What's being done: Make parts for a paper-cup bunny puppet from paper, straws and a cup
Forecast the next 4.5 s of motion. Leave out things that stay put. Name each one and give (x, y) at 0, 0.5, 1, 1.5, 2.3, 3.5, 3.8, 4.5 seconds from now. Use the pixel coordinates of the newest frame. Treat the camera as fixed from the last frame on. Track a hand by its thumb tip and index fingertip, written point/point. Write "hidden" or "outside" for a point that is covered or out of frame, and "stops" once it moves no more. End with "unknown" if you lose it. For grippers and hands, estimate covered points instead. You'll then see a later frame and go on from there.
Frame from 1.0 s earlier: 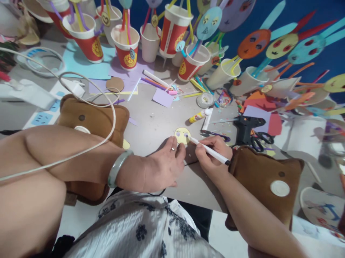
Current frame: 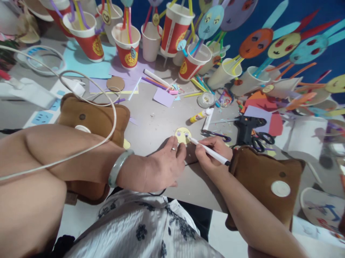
white marker pen: (209, 151) (209, 151) (218, 152) (216, 149) (211, 149) (221, 152) (216, 150) (204, 149)
right hand: (197, 144)/(199, 146) (196, 144)/(199, 145) (205, 143)/(209, 144) (203, 142)/(205, 142) (199, 143)/(201, 145) (206, 144)/(211, 143) (203, 144)/(206, 144) (192, 144)/(193, 144)

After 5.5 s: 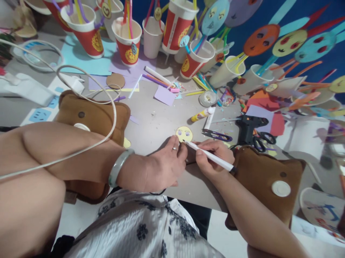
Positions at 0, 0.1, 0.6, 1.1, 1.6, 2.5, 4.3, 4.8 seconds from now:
white marker pen: (210, 156) (209, 156) (205, 150) (206, 150) (204, 149) (204, 149) (227, 152) (226, 151)
right hand: (194, 149)/(198, 149) (194, 149)/(198, 149) (193, 144)/(194, 144) (194, 143)/(195, 143) (191, 143)/(193, 144) (192, 143)/(194, 143) (215, 145)/(214, 144) (215, 145)/(212, 144)

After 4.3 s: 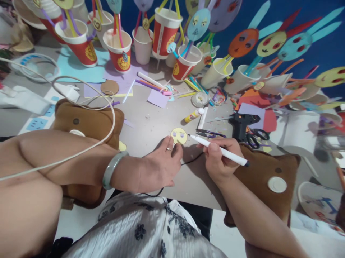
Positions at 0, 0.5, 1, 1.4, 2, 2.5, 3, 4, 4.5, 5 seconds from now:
white marker pen: (219, 150) (218, 149) (216, 147) (211, 151) (214, 151) (214, 151) (205, 149) stops
left hand: (173, 180)/(174, 158) (174, 180)/(174, 158) (174, 180)/(174, 159) (174, 182)/(179, 154) (174, 181)/(179, 153) (173, 181)/(175, 158) stops
right hand: (208, 144)/(207, 143) (208, 144)/(205, 143) (204, 142)/(202, 138) (193, 147)/(198, 140) (196, 146)/(200, 142) (196, 145)/(201, 143) (190, 144)/(192, 144) stops

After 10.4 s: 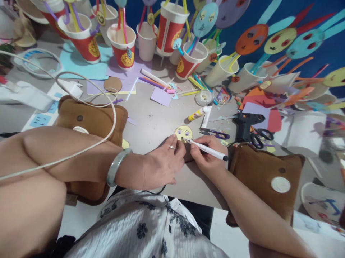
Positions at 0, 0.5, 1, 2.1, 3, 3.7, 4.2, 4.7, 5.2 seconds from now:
white marker pen: (206, 149) (207, 149) (207, 150) (209, 149) (209, 149) (207, 148) (207, 148) (211, 149) (214, 148)
right hand: (191, 143)/(193, 145) (192, 143)/(193, 146) (192, 144)/(193, 145) (193, 143)/(196, 146) (193, 143)/(195, 145) (192, 144)/(193, 145) (193, 143)/(196, 146) (195, 143)/(198, 146) (198, 142)/(201, 144)

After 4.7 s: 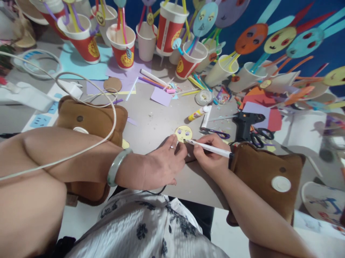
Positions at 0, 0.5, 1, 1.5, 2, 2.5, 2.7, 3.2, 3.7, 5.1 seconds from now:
white marker pen: (211, 148) (214, 147) (219, 150) (221, 150) (221, 150) (220, 150) (233, 146) (235, 146) (229, 147) (222, 120)
black marker cap: hidden hidden hidden hidden hidden (193, 178) (193, 164) (194, 153) (195, 154) hidden
left hand: (174, 179)/(177, 156) (175, 179)/(178, 156) (175, 180)/(178, 157) (177, 181)/(181, 155) (188, 189)/(182, 169) (188, 181)/(183, 175) (190, 170)/(183, 169) (195, 160)/(186, 157) (197, 159)/(188, 157) unknown
right hand: (195, 143)/(198, 145) (198, 142)/(201, 144) (200, 144)/(205, 143) (202, 144)/(206, 144) (202, 144)/(207, 143) (202, 144)/(207, 143) (214, 139)/(218, 140) (222, 142)/(226, 145) (216, 147)/(216, 147) (243, 132)/(236, 128)

